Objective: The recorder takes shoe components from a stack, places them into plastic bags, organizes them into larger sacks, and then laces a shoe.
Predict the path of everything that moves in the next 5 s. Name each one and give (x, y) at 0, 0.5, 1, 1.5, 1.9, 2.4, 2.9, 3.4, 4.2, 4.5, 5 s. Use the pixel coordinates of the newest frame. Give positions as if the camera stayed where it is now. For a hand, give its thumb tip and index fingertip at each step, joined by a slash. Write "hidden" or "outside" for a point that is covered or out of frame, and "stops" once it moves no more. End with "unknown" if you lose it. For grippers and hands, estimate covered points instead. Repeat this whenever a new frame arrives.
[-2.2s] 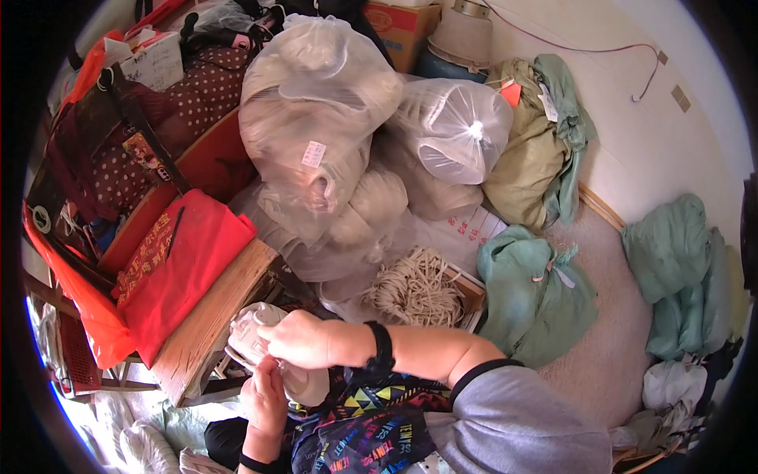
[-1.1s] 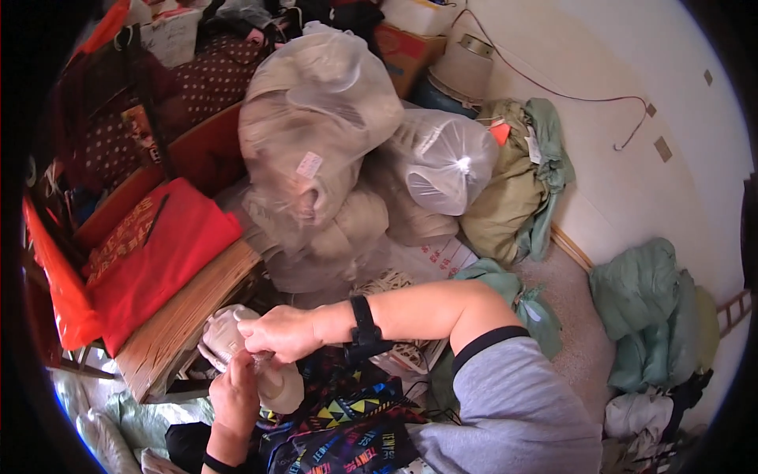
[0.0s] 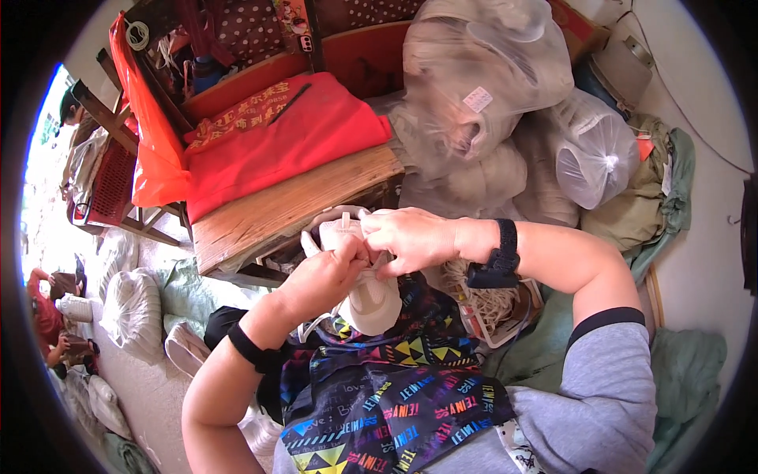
white shoelace: (353, 278) (366, 264) (371, 272) (337, 289) (370, 269) (390, 251) (355, 282) (363, 275) (347, 278) (354, 259) (346, 267)
left hand: (360, 266)/(359, 260) (366, 257)/(357, 250) (372, 262)/(360, 254) (332, 226)/(319, 224) (363, 263)/(349, 258) (388, 244)/(382, 237) (331, 215)/(329, 213) (372, 264)/(367, 258) (340, 264)/(327, 263) (356, 268)/(348, 264) (344, 270)/(342, 258)
right hand: (385, 277)/(377, 257) (386, 274)/(387, 260) (384, 276)/(383, 255) (376, 268)/(382, 255) (390, 264)/(393, 258) (400, 258)/(394, 246) (391, 269)/(392, 257) (389, 269)/(393, 256) (352, 235)/(348, 242) (358, 242)/(349, 238) (344, 259)/(334, 257)

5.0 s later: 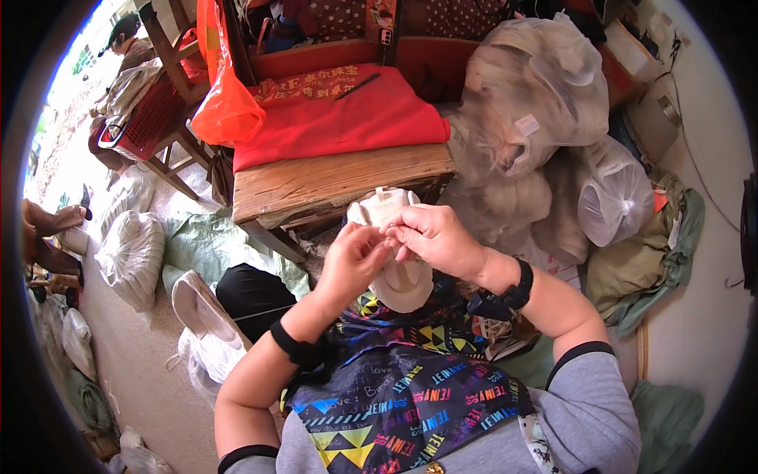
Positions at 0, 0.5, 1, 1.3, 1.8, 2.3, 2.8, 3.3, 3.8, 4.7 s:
white shoelace: (391, 243) (409, 148) (360, 104) (367, 254) (379, 257) (381, 260) (390, 258) (375, 252) (339, 174) (393, 253)
left hand: (386, 247)/(386, 236) (390, 239)/(408, 231) (289, 165)/(334, 188) (333, 247)/(339, 257) (342, 267)/(333, 266) (343, 267)/(343, 269) (342, 265)/(350, 268) (297, 195)/(321, 219) (162, 8)/(166, 5) (119, 276)/(120, 270)
right hand: (395, 233)/(384, 230) outside (432, 141)/(422, 133) (429, 261)/(426, 253) (434, 254)/(435, 247) (431, 262)/(428, 264) (453, 263)/(448, 266) (426, 305)/(411, 291) (422, 317)/(400, 298) (608, 144)/(604, 136)

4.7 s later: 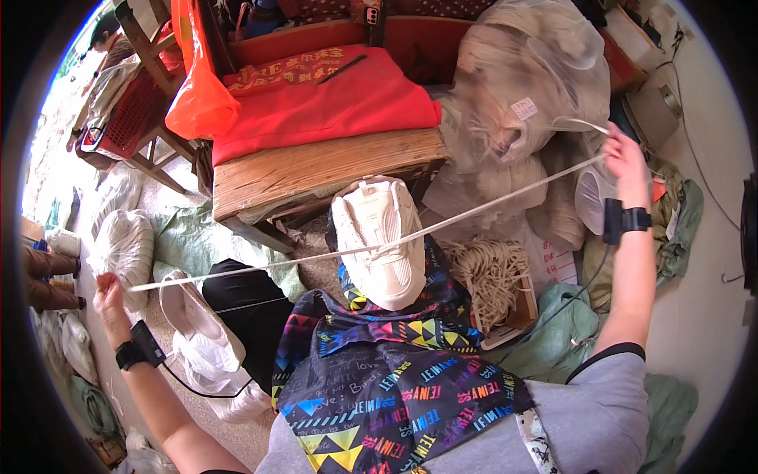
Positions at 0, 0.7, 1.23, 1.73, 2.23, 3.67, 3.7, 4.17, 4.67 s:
left hand: (115, 273)/(115, 267) (340, 234)/(342, 231) (341, 240)/(340, 240) (360, 255)/(352, 259) (360, 251)/(356, 258) (382, 233)/(376, 238) (382, 229)/(377, 235) (366, 222)/(359, 202) (348, 217)/(338, 189)
right hand: (614, 132)/(609, 124) (433, 221)/(427, 218) (414, 243)/(420, 247) (415, 237)/(415, 231) (404, 236)/(409, 235) (402, 239)/(405, 234) (397, 238)/(402, 232) (379, 220)/(371, 211) (363, 206)/(356, 206)

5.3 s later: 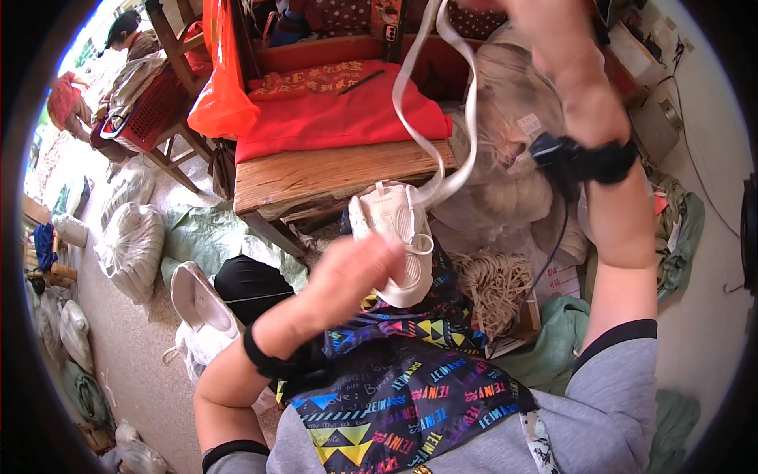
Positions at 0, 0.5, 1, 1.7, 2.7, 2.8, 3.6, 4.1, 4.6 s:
white shoelace: (436, 166) (369, 233) (374, 237) (379, 185) (386, 242) (386, 242) (393, 247) stops
left hand: (390, 244)/(398, 271) (372, 267)/(364, 251) (363, 247)/(361, 250) (313, 133)/(335, 197) (107, 260)/(109, 254) (113, 249)/(117, 239) (362, 246)/(366, 259) (363, 249)/(367, 267) (361, 246)/(352, 230)
right hand: outside (421, 254)/(424, 241) (413, 232)/(426, 233) (410, 287)/(405, 274) (613, 164)/(613, 161) (632, 178)/(635, 181) (422, 232)/(425, 240) (417, 229)/(425, 234) (426, 226)/(412, 211)

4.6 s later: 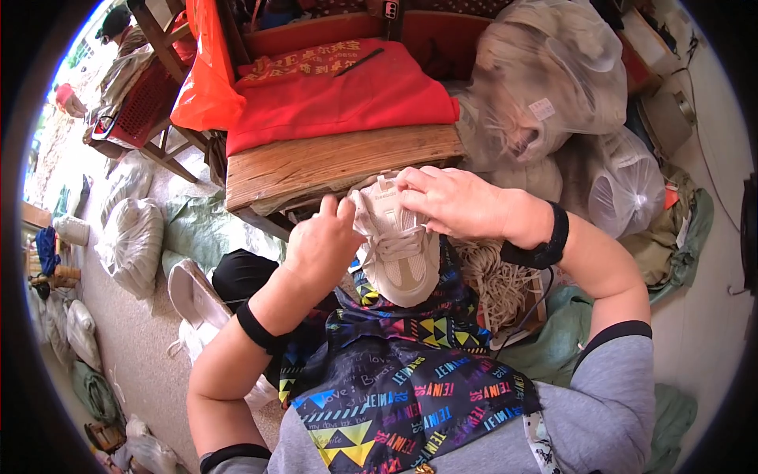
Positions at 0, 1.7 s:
white shoelace: (394, 242) (482, 150)
left hand: (360, 240)/(350, 223) (419, 248)/(439, 252)

